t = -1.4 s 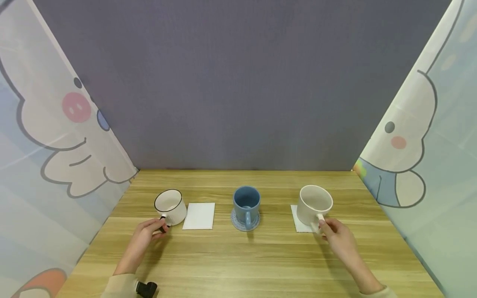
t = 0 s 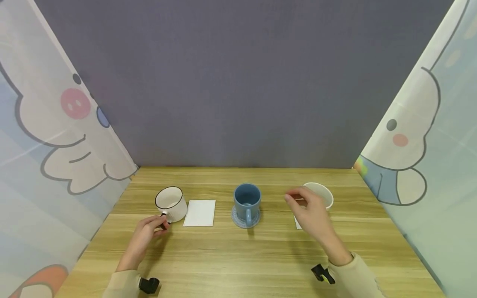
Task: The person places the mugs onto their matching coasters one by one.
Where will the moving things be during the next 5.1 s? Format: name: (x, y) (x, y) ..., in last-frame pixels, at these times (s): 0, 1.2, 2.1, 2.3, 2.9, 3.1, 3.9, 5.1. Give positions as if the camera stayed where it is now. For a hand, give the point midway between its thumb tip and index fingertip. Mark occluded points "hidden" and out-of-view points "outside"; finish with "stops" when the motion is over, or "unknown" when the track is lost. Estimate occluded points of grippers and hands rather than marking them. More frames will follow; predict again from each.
right hand: (286, 198) (237, 182) (205, 187) (204, 190) (201, 205) (202, 210) (207, 219) (208, 218)

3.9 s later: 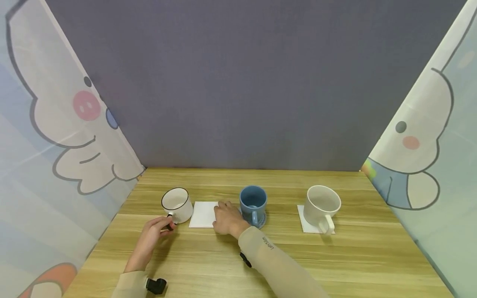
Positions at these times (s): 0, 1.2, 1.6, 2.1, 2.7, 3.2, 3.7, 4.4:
white mug with black rim: (177, 205) (178, 204) (174, 199) (175, 195) (188, 197) (196, 200) (202, 202) (202, 204)
left hand: (168, 224) (167, 222) (165, 217) (168, 214) (181, 217) (190, 219) (197, 223) (199, 224)

